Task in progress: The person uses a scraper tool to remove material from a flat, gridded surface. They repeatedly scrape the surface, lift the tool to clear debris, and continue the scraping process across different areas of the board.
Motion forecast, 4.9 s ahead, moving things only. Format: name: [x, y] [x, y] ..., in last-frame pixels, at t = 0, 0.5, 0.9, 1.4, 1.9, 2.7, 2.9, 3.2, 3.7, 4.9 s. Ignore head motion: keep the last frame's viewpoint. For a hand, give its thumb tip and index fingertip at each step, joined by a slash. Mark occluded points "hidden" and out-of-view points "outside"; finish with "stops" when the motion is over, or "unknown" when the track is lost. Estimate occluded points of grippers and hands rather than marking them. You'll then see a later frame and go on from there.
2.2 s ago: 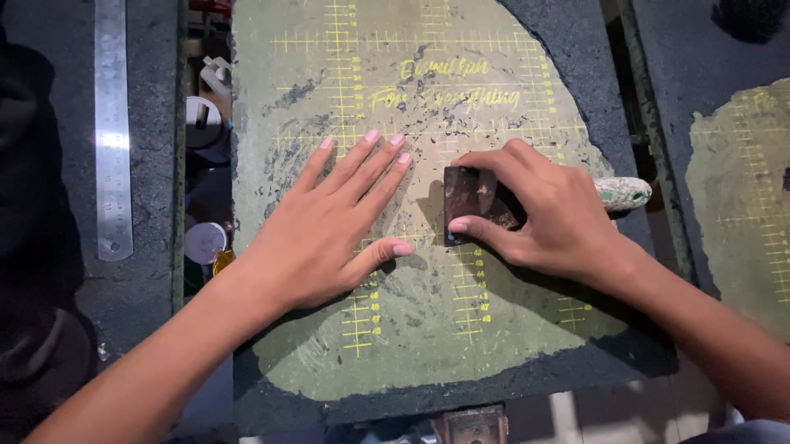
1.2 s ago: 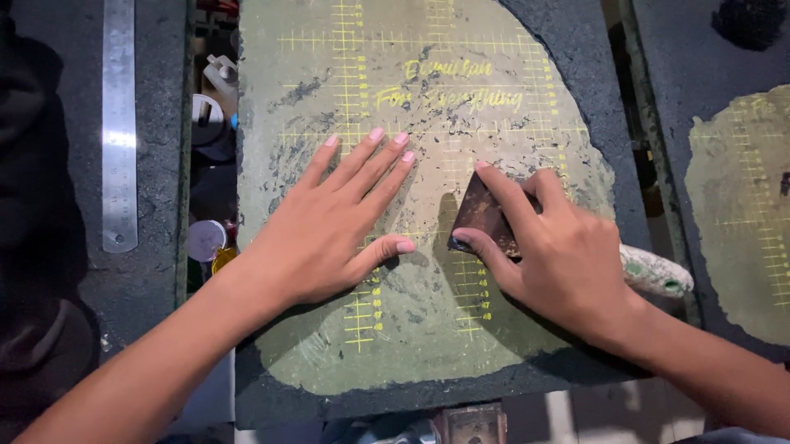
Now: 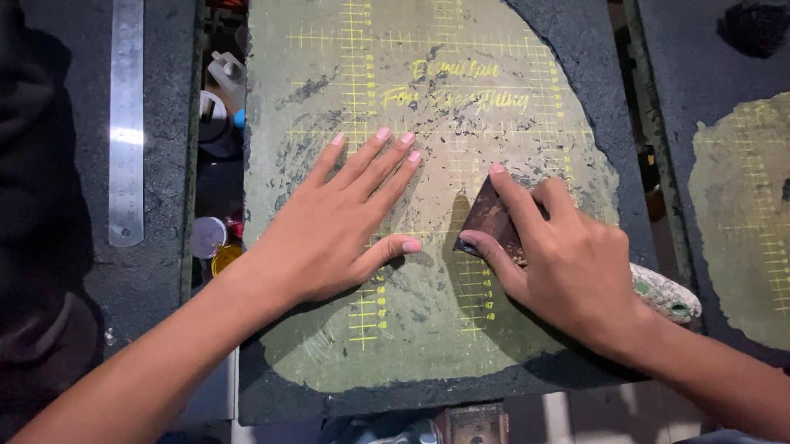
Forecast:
metal scraper with white-green handle: [506, 234] [505, 234] [504, 236] [518, 226] [519, 223] [506, 232] [506, 234] [502, 232] [497, 237] [498, 238]
right hand: [465, 237]/[494, 174] [465, 241]/[493, 178] [459, 244]/[489, 180] [474, 237]/[495, 168] [474, 232]/[497, 165] [468, 242]/[482, 171] [465, 242]/[482, 172] [459, 242]/[478, 174] [454, 244]/[473, 177] [452, 252]/[463, 180]

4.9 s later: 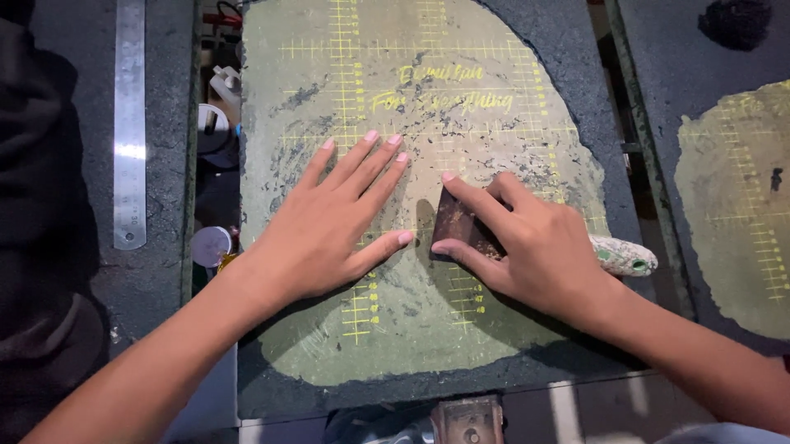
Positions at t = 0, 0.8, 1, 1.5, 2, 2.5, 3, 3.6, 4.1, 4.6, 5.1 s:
metal scraper with white-green handle: [481, 234] [480, 232] [480, 234] [481, 232] [477, 240] [476, 246] [473, 251] [477, 238] [463, 247] [479, 234] [475, 252]
right hand: [437, 249]/[445, 180] [437, 243]/[452, 182] [434, 251]/[449, 188] [435, 252]/[451, 190] [434, 256]/[443, 193] [435, 260]/[440, 197] [436, 268]/[440, 205] [428, 254]/[444, 194] [428, 272]/[425, 212] [435, 254]/[445, 190] [436, 272]/[445, 205]

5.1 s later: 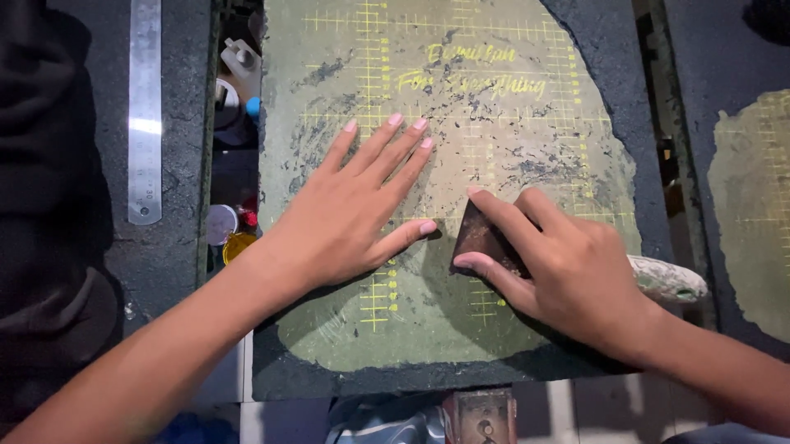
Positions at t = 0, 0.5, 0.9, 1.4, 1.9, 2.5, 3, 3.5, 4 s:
metal scraper with white-green handle: [501, 244] [527, 224] [517, 224] [511, 231] [509, 236] [509, 239] [508, 239] [513, 233] [522, 224]
left hand: [435, 229]/[432, 144] [442, 234]/[437, 126] [456, 318]/[431, 294] [453, 339]/[442, 278] [452, 335]/[451, 260] [455, 341]/[445, 285] [455, 348]/[442, 278] [458, 339]/[420, 290] [456, 323]/[455, 259]
right hand: [459, 263]/[473, 195] [478, 246]/[496, 172] [483, 229]/[487, 170] [480, 246]/[478, 186] [483, 248]/[475, 190] [484, 256]/[473, 192] [493, 253]/[475, 195] [475, 253]/[472, 195] [472, 242]/[481, 178]

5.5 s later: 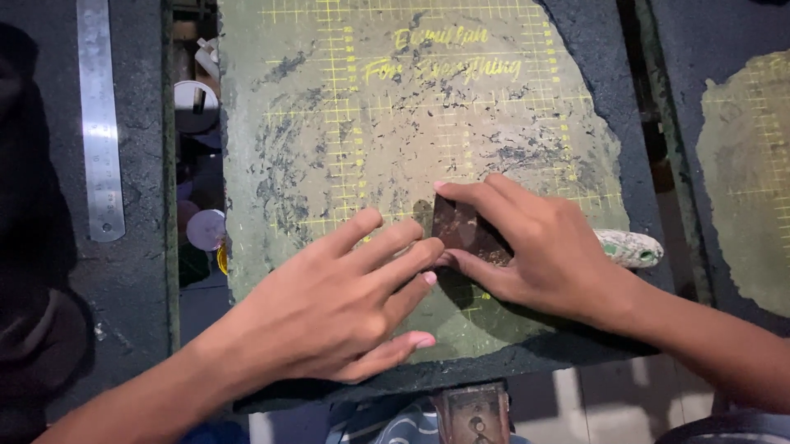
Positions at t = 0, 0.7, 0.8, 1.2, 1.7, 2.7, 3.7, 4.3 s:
metal scraper with white-green handle: [485, 234] [499, 220] [499, 219] [500, 221] [502, 235] [488, 222] stops
left hand: [436, 347]/[424, 267] [429, 308]/[428, 262] [427, 300]/[430, 261] [426, 291]/[425, 260] [453, 306]/[405, 260] [382, 233]/[355, 222] outside outside
right hand: [448, 253]/[444, 193] [447, 246]/[449, 173] [447, 246]/[449, 172] [445, 248]/[450, 172] [443, 265]/[467, 177] [438, 242]/[452, 170] [452, 235]/[462, 195] [449, 235]/[458, 198]

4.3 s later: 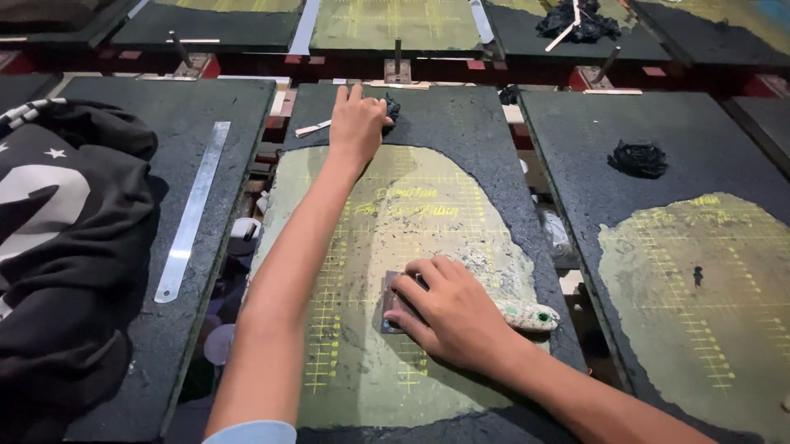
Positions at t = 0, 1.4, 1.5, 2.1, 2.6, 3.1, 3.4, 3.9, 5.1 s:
metal scraper with white-green handle: [417, 303] [425, 304] [426, 305] [439, 311] [437, 310] [436, 307] [437, 308] [429, 258] [397, 165]
left hand: [387, 118]/[376, 118] [401, 127]/[397, 101] [398, 129]/[408, 89] [329, 153]/[332, 147] [377, 141]/[374, 135] [376, 145]/[376, 140] [375, 147]/[374, 136] [368, 110]/[370, 116] [384, 145]/[376, 146]
right hand: [387, 314]/[397, 289] [393, 311]/[403, 287] [393, 311]/[405, 288] [458, 322]/[470, 292] [460, 340]/[466, 300] [459, 332]/[467, 297] [462, 327]/[470, 296] [449, 282]/[464, 261] [410, 174]/[416, 165]

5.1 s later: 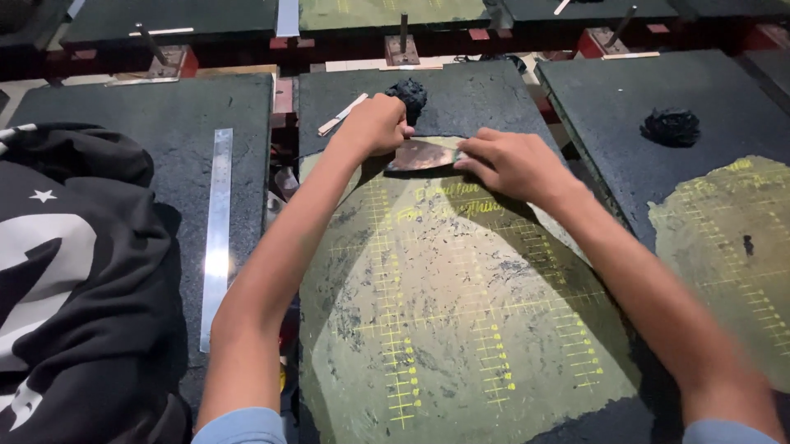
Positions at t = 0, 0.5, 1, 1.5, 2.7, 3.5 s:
metal scraper with white-green handle: [439, 157] [438, 153] [439, 155] [453, 157] [458, 154] [446, 151]
right hand: [456, 165]/[460, 154] [453, 160]/[456, 152] [456, 162]/[461, 155] [472, 162]/[476, 156] [479, 164]/[482, 157] [466, 162]/[465, 152]

